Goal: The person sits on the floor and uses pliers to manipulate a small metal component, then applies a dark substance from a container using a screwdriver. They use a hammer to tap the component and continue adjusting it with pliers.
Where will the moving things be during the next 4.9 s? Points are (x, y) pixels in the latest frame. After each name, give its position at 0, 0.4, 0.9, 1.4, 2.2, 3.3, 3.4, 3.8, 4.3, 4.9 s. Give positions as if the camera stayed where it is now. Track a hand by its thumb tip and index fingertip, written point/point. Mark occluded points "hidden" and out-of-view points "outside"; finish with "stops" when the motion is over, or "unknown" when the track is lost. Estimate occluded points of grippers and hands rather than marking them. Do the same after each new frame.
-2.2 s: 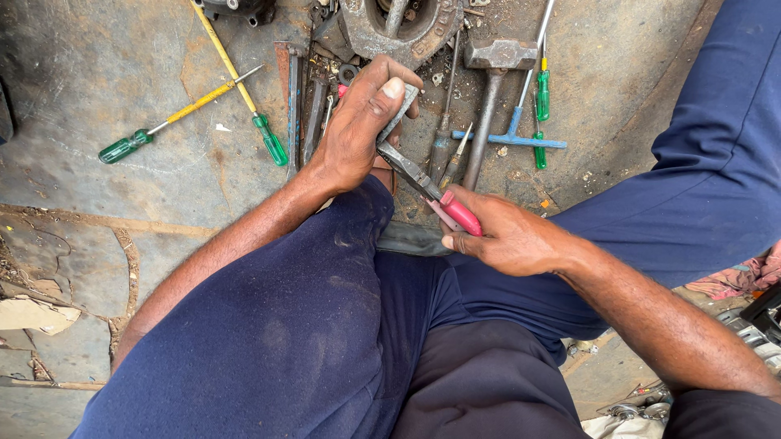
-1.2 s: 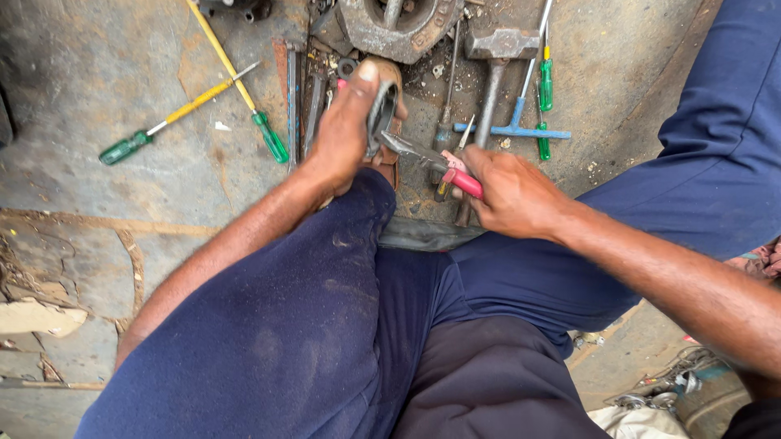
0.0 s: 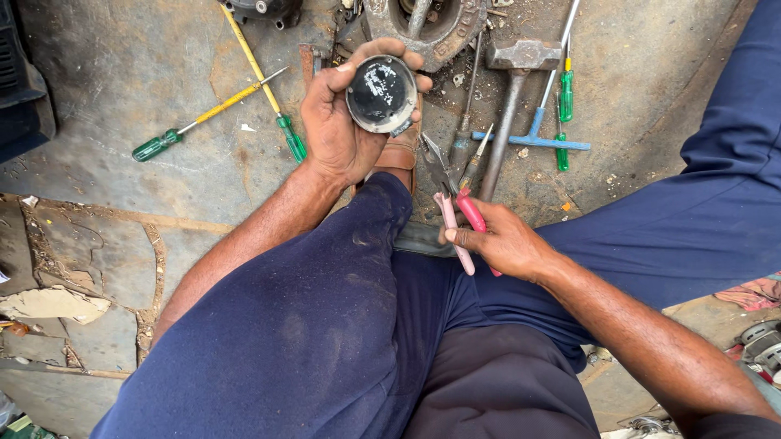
round metal cap with black inside: (381, 94) (384, 98) (401, 115) (361, 71) (359, 76) (378, 78) (378, 79) (380, 81) (380, 92) (380, 94)
pliers with red and pink handles: (453, 201) (430, 213) (433, 204) (481, 150) (452, 137) stops
small green-handled screwdriver: (560, 139) (560, 139) (560, 139) (560, 139) (560, 137) (390, 144) (391, 146) (399, 159) (419, 186) (406, 169)
left hand: (347, 64)/(398, 45) (351, 76)/(403, 58) (374, 90)/(423, 88) (329, 61)/(356, 20) (311, 47)/(369, 32) (339, 58)/(400, 34) (340, 60)/(401, 31) (328, 49)/(403, 40) (348, 95)/(406, 67) (346, 103)/(404, 66)
right hand: (448, 235)/(444, 219) (435, 257)/(425, 249) (430, 260)/(401, 237) (442, 187)/(471, 174) (554, 136)/(567, 131) (403, 170)/(389, 136) (402, 172)/(389, 137) (410, 174)/(391, 141) (418, 178)/(384, 151) (407, 189)/(382, 158)

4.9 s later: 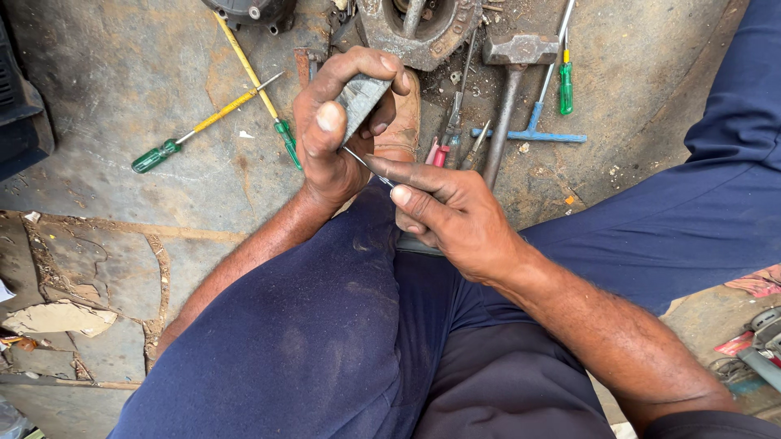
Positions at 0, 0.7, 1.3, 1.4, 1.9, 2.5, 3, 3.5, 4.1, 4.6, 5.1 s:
round metal cap with black inside: (362, 104) (370, 108) (397, 101) (395, 103) (394, 155) (389, 184) (386, 182) (384, 180) (385, 179) (387, 181) (393, 181)
small green-handled screwdriver: (386, 182) (407, 178) (421, 149) (419, 150) (425, 197) (421, 236) (422, 227) (422, 226) (419, 227) (404, 213) (422, 187)
left hand: (327, 115)/(387, 74) (338, 98)/(384, 70) (380, 94)/(402, 58) (376, 88)/(407, 58) (393, 127)/(411, 129) (396, 156)/(405, 175) (392, 152)/(396, 169) (390, 151)/(395, 167) (390, 151)/(396, 167) (389, 151)/(400, 166) (393, 153)/(413, 168)
right hand: (397, 196)/(372, 166) (416, 187)/(392, 152) (428, 160)/(420, 147) (428, 159)/(419, 147) (433, 201)/(417, 181) (421, 228)/(400, 213) (417, 220)/(400, 208) (416, 218)/(398, 208) (416, 220)/(398, 206) (423, 229)/(403, 210) (433, 204)/(419, 182)

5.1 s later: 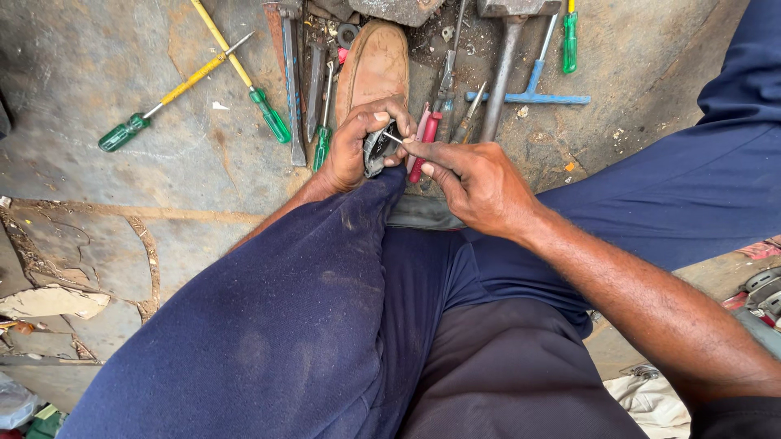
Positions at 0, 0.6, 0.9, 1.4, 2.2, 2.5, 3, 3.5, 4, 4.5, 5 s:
round metal cap with black inside: (381, 148) (383, 148) (383, 148) (388, 151) (387, 156) (387, 158) (386, 157) (384, 155) (385, 150) (371, 122) (371, 108)
small green-handled screwdriver: (405, 144) (414, 153) (427, 153) (432, 155) (426, 168) (419, 171) (416, 169) (416, 168) (408, 151) (571, 66) (566, 2)
left hand: (379, 116)/(402, 132) (380, 109)/(401, 135) (387, 107)/(396, 138) (387, 119)/(416, 130) (393, 122)/(401, 138) (392, 122)/(398, 138) (391, 121)/(396, 138) (391, 118)/(396, 133) (383, 110)/(392, 123) (373, 109)/(375, 85) (349, 76)/(378, 66)
right hand: (425, 170)/(408, 145) (425, 159)/(409, 137) (439, 148)/(411, 139) (436, 149)/(417, 147) (431, 166)/(412, 158) (425, 171)/(410, 161) (424, 173)/(406, 159) (422, 174)/(408, 158) (435, 171)/(417, 150) (563, 79)/(585, 70) (433, 150)/(468, 141)

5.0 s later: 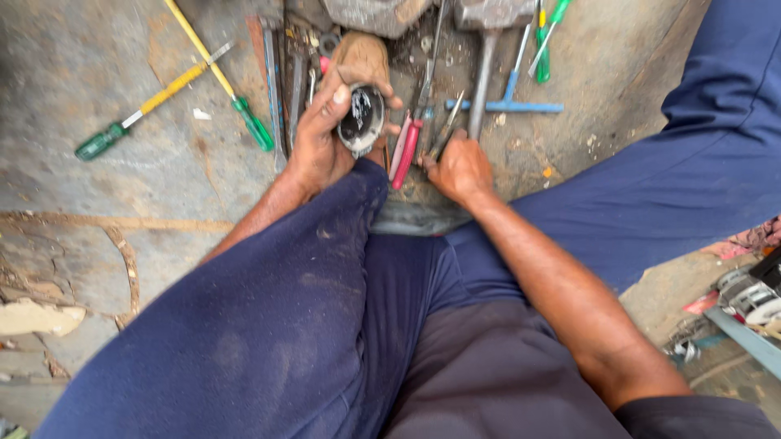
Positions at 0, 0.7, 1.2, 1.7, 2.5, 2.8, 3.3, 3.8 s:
round metal cap with black inside: (361, 119) (367, 95) (359, 86) (356, 80) (352, 85) (363, 102) (371, 111) (371, 106)
needle-nose pliers with brownish-yellow handles: (444, 134) (401, 141) (379, 146) (393, 150) (401, 152) (406, 135) (409, 140) (405, 150)
left hand: (339, 89)/(368, 79) (343, 77)/(379, 50) (360, 84)/(378, 48) (363, 93)/(371, 44) (354, 99)/(369, 49) (339, 93)/(381, 69) (340, 85)/(391, 78) (344, 87)/(398, 79)
right hand: (422, 159)/(456, 150) (404, 172)/(405, 150) (402, 177)/(397, 139) (408, 183)/(401, 150) (413, 187)/(401, 145) (410, 178)/(399, 136) (416, 181)/(399, 147) (411, 194)/(395, 177)

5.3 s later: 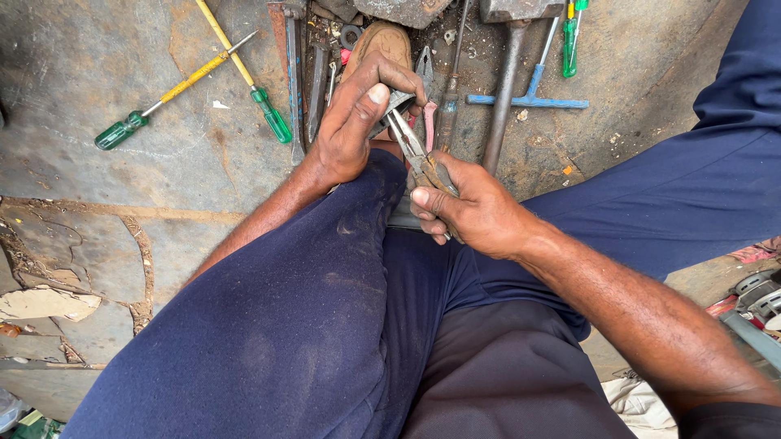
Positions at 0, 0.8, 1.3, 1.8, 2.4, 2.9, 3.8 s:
round metal cap with black inside: (393, 107) (353, 97) (348, 101) (347, 97) (353, 85) (353, 70) (363, 80)
needle-nose pliers with brownish-yellow handles: (422, 168) (551, 71) stops
left hand: (376, 90)/(412, 91) (327, 64)/(358, 61) (320, 64)/(355, 61) (321, 66)/(351, 60) (323, 49)/(359, 44) (321, 40)/(367, 36) (332, 46)/(379, 46)
right hand: (413, 194)/(417, 193) (516, 104)/(555, 81) (409, 168)/(427, 187) (412, 160)/(410, 161) (430, 169)/(407, 118) (407, 217)/(377, 162) (417, 219)/(380, 172)

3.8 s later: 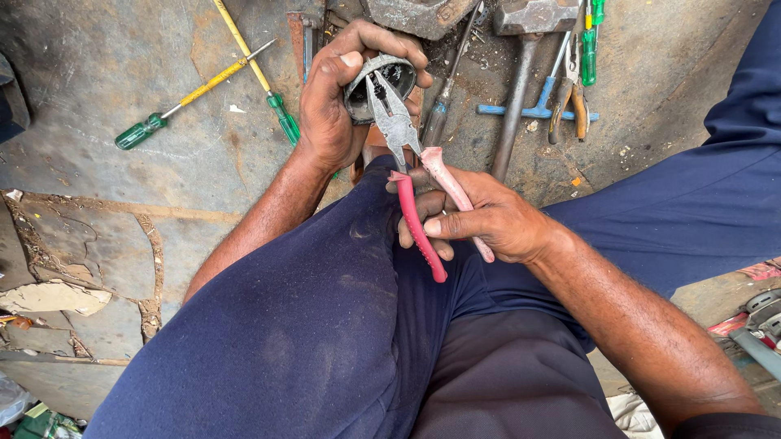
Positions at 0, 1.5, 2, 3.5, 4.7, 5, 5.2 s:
round metal cap with black inside: (379, 88) (377, 84) (386, 87) outside (366, 11) stops
pliers with red and pink handles: (415, 167) (416, 159) (426, 148) (453, 125) stops
left hand: (351, 54)/(397, 53) (351, 47)/(398, 46) (364, 57)/(406, 45) outside (369, 6)/outside (366, 10)/outside (362, 3)/outside
right hand: (430, 228)/(393, 180) (426, 220)/(399, 176) (431, 207)/(417, 162) (447, 172)/(475, 111) (451, 156)/(471, 119) stops

